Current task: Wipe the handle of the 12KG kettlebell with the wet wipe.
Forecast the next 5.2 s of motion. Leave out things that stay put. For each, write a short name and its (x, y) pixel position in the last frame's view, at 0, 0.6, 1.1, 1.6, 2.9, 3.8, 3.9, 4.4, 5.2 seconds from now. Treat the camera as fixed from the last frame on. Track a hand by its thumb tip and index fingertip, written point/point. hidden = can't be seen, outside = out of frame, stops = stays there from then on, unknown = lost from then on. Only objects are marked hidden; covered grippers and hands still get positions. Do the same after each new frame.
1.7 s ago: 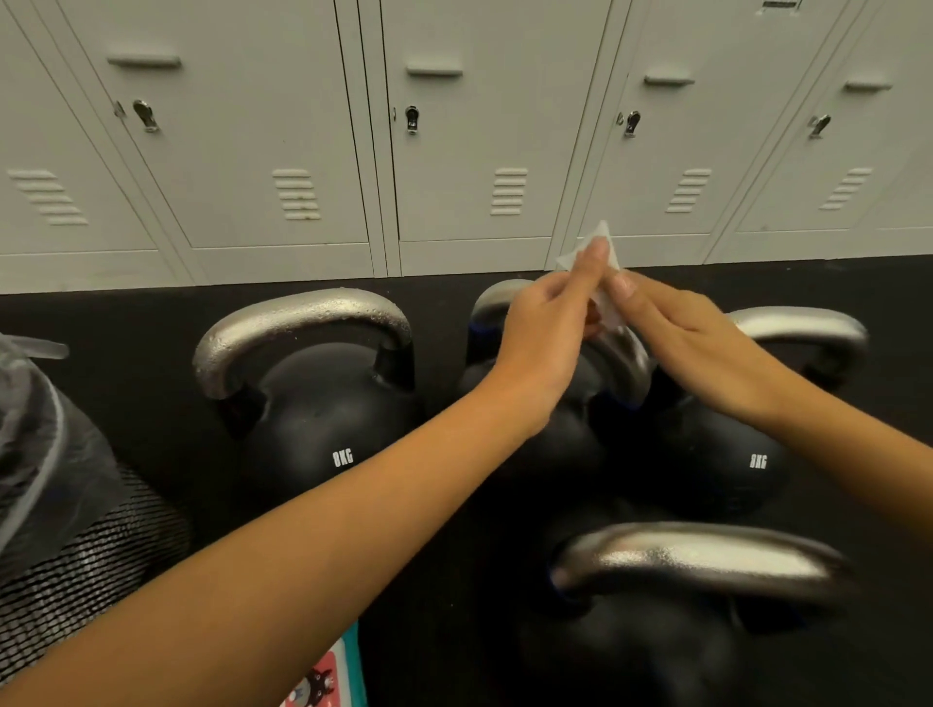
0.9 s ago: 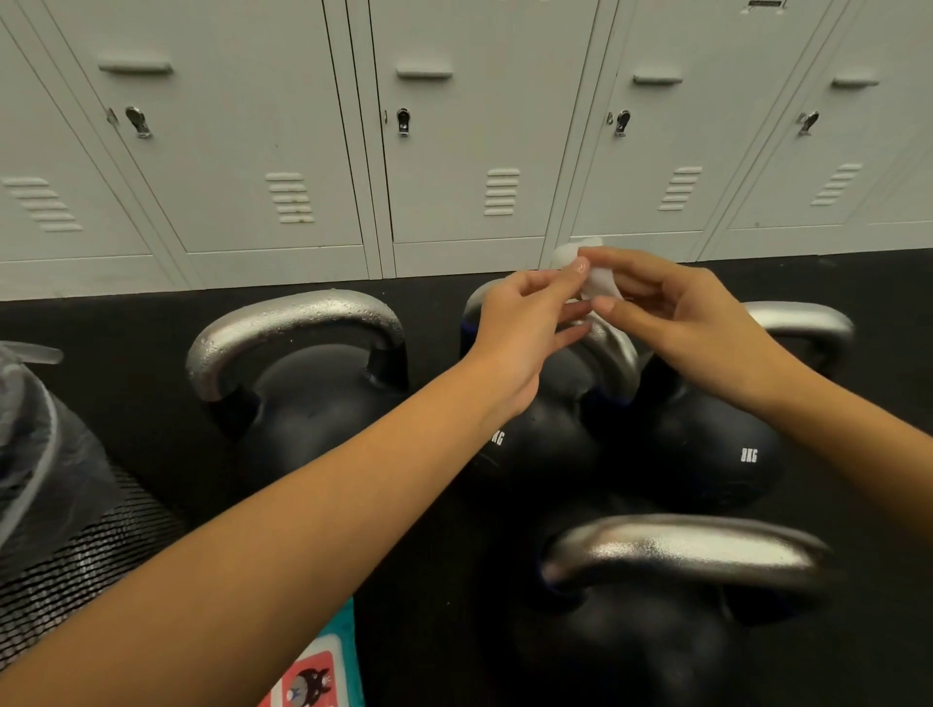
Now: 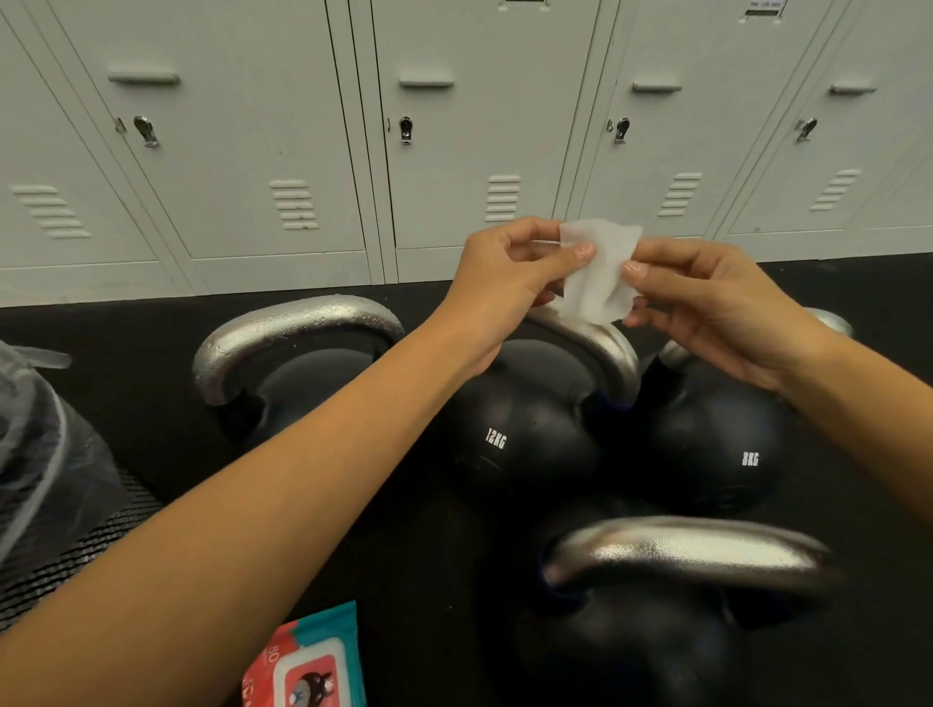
white wet wipe: (598, 270) (583, 342) (554, 330) (577, 331) (613, 378) (589, 415) (593, 411) (584, 408) (568, 442)
left hand: (585, 251)/(578, 239) (548, 330)/(524, 312) (560, 313)/(542, 307) (554, 292)/(552, 279) (677, 406)/(600, 352) (588, 481)/(588, 392) (592, 465)/(590, 385) (584, 449)/(584, 390) (548, 429)/(558, 422)
right hand: (633, 274)/(600, 261) (632, 354)/(621, 320) (566, 332)/(573, 328) (609, 311)/(601, 309) (624, 288)/(599, 296) (605, 321)/(576, 312) (603, 321)/(575, 312) (603, 319)/(572, 317) (622, 306)/(603, 299)

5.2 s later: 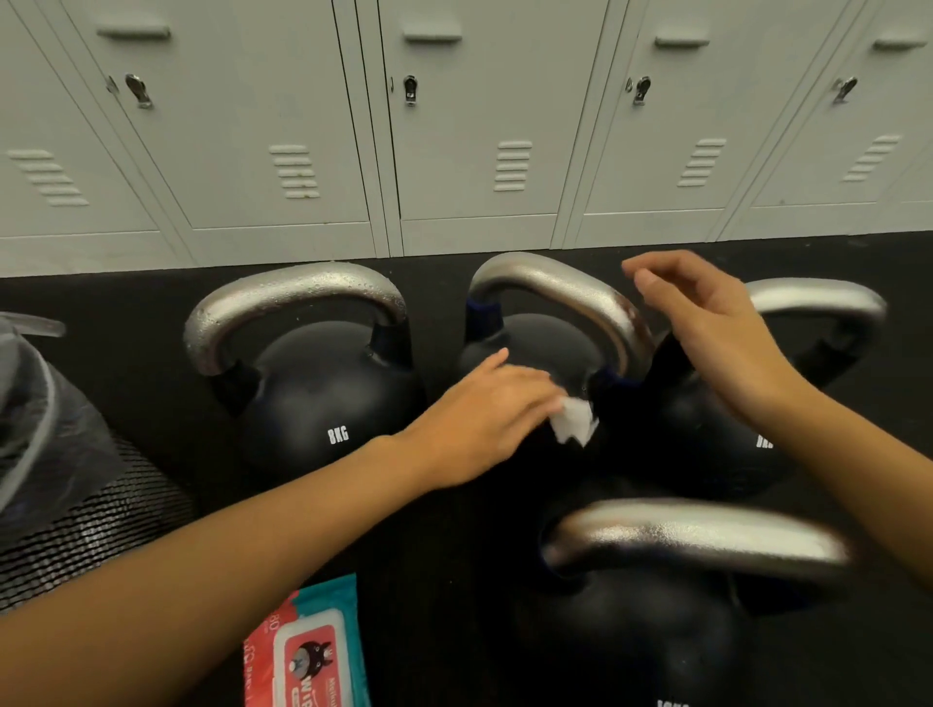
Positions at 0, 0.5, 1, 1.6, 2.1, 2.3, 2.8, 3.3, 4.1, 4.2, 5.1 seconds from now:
white wet wipe: (573, 420) (587, 252) (593, 302) (580, 356) (594, 348) (605, 266) (612, 311) (580, 356) (584, 336) (575, 336) (577, 416)
left hand: (552, 405)/(563, 399) (557, 222)/(571, 222) (554, 300)/(583, 282) (552, 291)/(567, 250) (555, 304)/(571, 251) (577, 261)/(581, 240) (589, 352)/(610, 273) (554, 377)/(573, 350) (580, 317)/(574, 328) (580, 333)/(568, 326) (559, 461)/(573, 413)
right hand: (636, 276)/(616, 268) (618, 259)/(612, 242) (628, 304)/(610, 301) (623, 293)/(592, 357) (628, 291)/(601, 332) (619, 289)/(586, 288) (653, 301)/(648, 263) (635, 275)/(600, 288) (626, 283)/(599, 283) stops

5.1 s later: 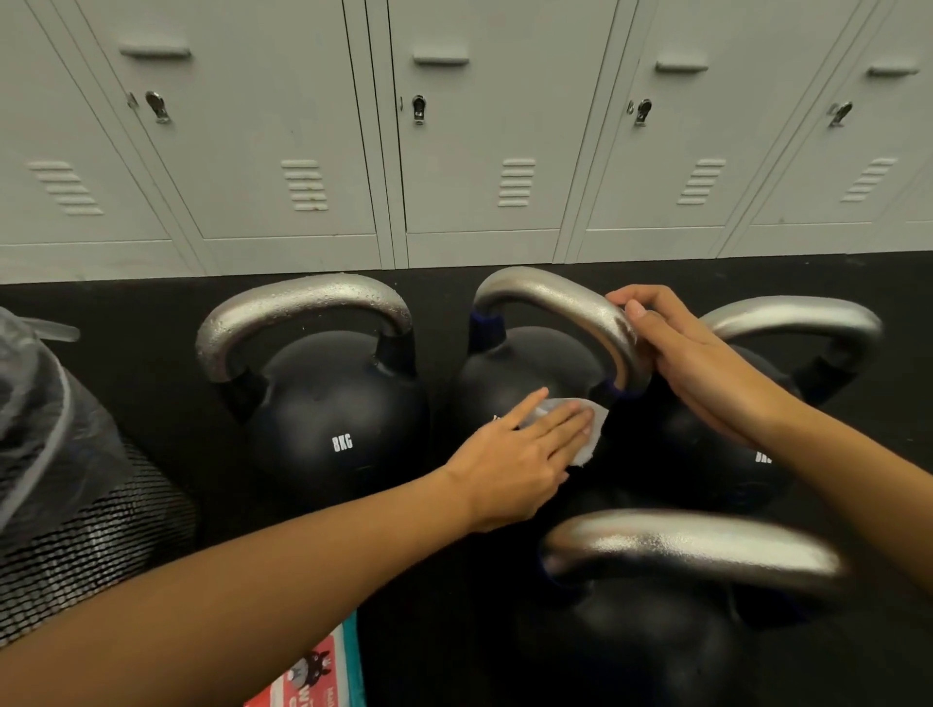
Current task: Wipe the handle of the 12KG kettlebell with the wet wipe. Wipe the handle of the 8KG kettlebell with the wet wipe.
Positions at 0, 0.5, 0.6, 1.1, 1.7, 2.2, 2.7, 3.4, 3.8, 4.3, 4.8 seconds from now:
white wet wipe: (577, 427) (582, 378) (573, 395) (579, 405) (581, 374) (602, 447) (496, 313) (445, 251) (403, 289) (408, 373) (404, 360)
left hand: (559, 471)/(574, 424) (583, 421)/(579, 376) (559, 431)/(573, 395) (549, 431)/(574, 399) (552, 401)/(583, 384) (600, 452)/(608, 450) (484, 262)/(514, 276) (269, 233)/(280, 229) (237, 338)/(161, 305) (253, 356)/(204, 322) (249, 355)/(206, 333)
right hand: (626, 305)/(599, 298) (626, 306)/(599, 298) (624, 306)/(600, 300) (625, 307)/(599, 298) (625, 302)/(597, 297) (632, 297)/(599, 300) (521, 322)/(505, 274) (447, 224)/(442, 224) (440, 248)/(420, 271) (407, 332)/(389, 334) (406, 323)/(392, 324)

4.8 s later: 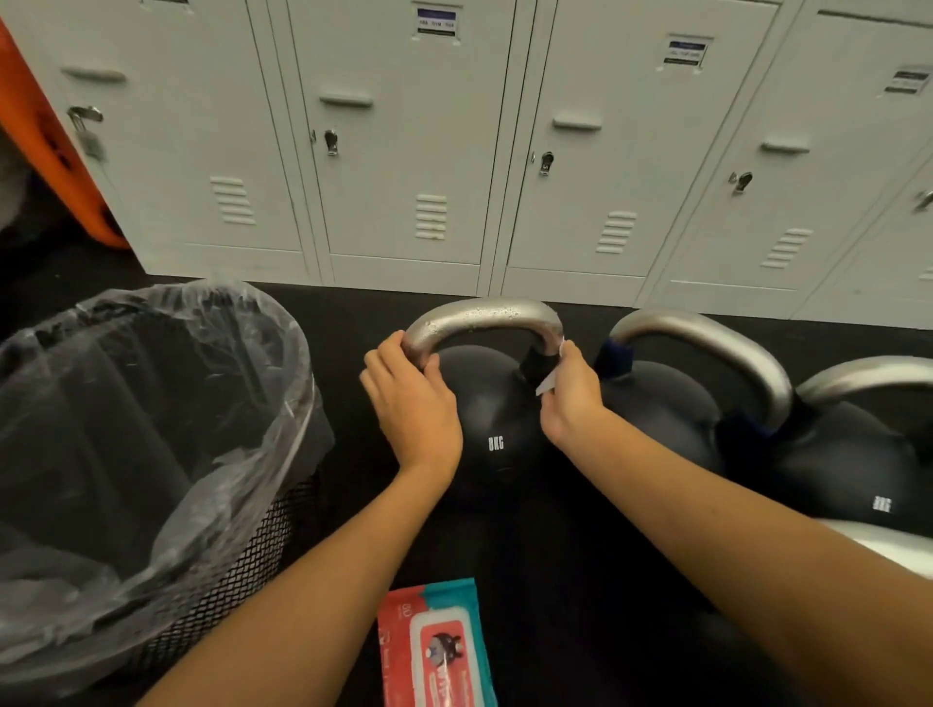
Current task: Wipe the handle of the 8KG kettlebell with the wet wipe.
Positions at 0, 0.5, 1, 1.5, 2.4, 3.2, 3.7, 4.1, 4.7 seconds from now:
white wet wipe: (550, 379) (555, 348) (532, 354) (544, 349) (553, 329) (550, 325) (530, 319) (566, 340) (551, 324)
right hand: (558, 346)/(539, 346) (552, 318)/(535, 325) (529, 310)/(518, 324) (545, 329)/(535, 334) (553, 299)/(541, 304) (535, 296)/(515, 310) (513, 293)/(493, 302) (553, 312)/(528, 326) (533, 291)/(512, 320)

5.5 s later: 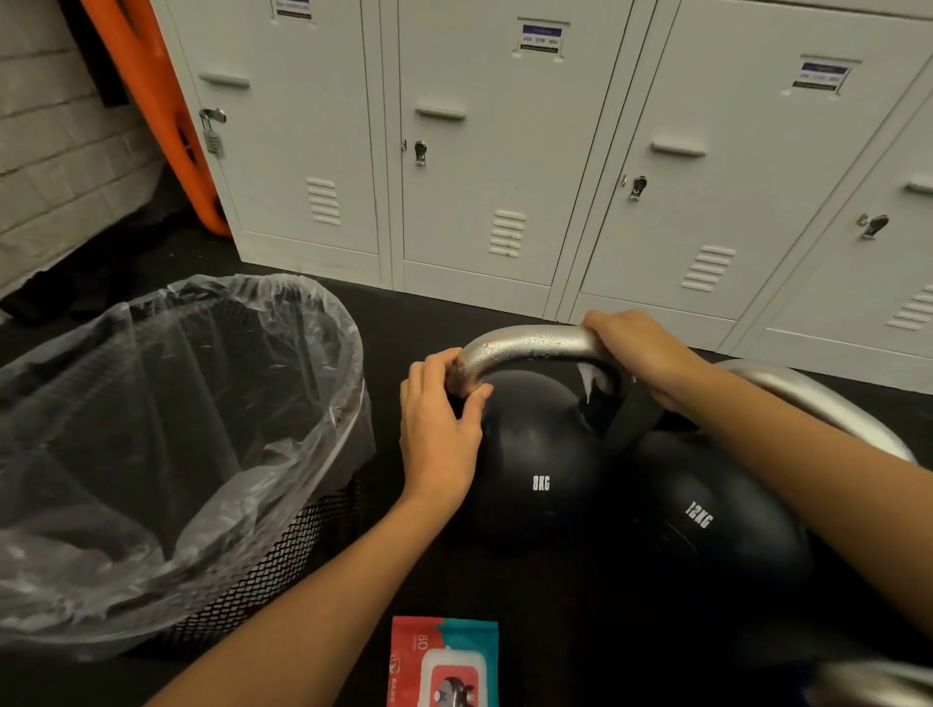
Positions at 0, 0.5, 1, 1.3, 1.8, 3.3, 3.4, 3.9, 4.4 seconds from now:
white wet wipe: (592, 379) (586, 390) (612, 414) (596, 387) (587, 400) (570, 332) (533, 327) (581, 374) (592, 377)
right hand: (581, 320)/(582, 352) (609, 358)/(582, 379) (625, 389)/(605, 384) (616, 312)/(579, 373) (600, 328)/(578, 400) (566, 310)/(583, 354) (538, 322)/(531, 350) (559, 309)/(576, 346) (587, 314)/(595, 360)

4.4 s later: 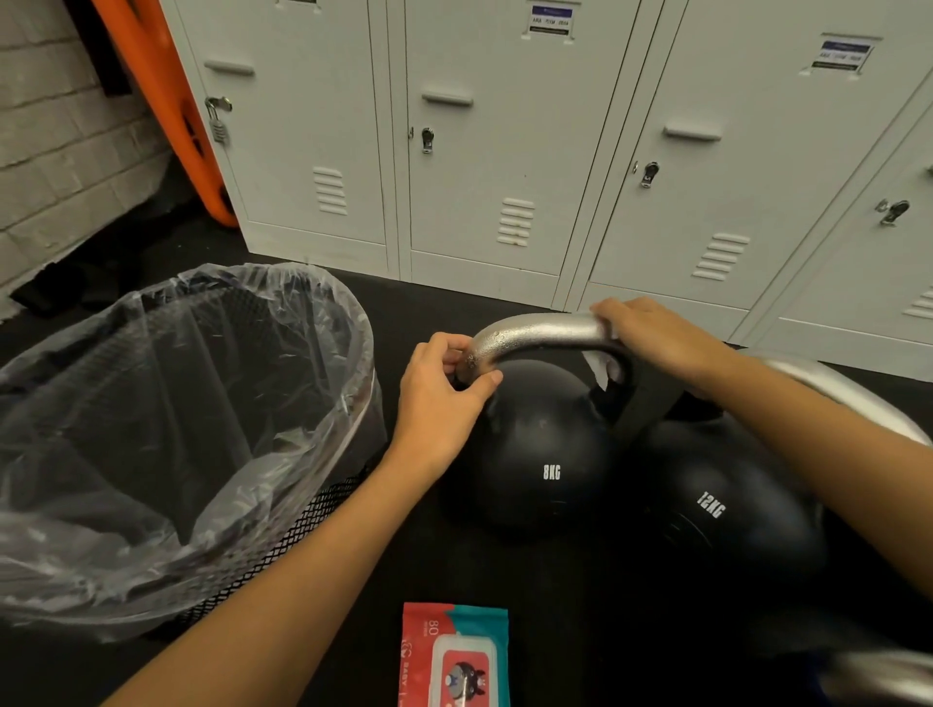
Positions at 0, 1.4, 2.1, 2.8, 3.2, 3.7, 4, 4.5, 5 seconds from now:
white wet wipe: (602, 366) (474, 372) (508, 329) (508, 357) (525, 331) (468, 366) (507, 331) (492, 352) (465, 408)
left hand: (499, 370)/(478, 339) (491, 374)/(461, 331) (492, 290)/(512, 324) (521, 302)/(518, 346) (529, 285)/(529, 316) (464, 333)/(499, 360) (488, 309)/(508, 326) (510, 356)/(484, 322) (489, 405)/(460, 379)
right hand: (597, 302)/(604, 349) (600, 284)/(571, 314) (599, 288)/(575, 317) stops

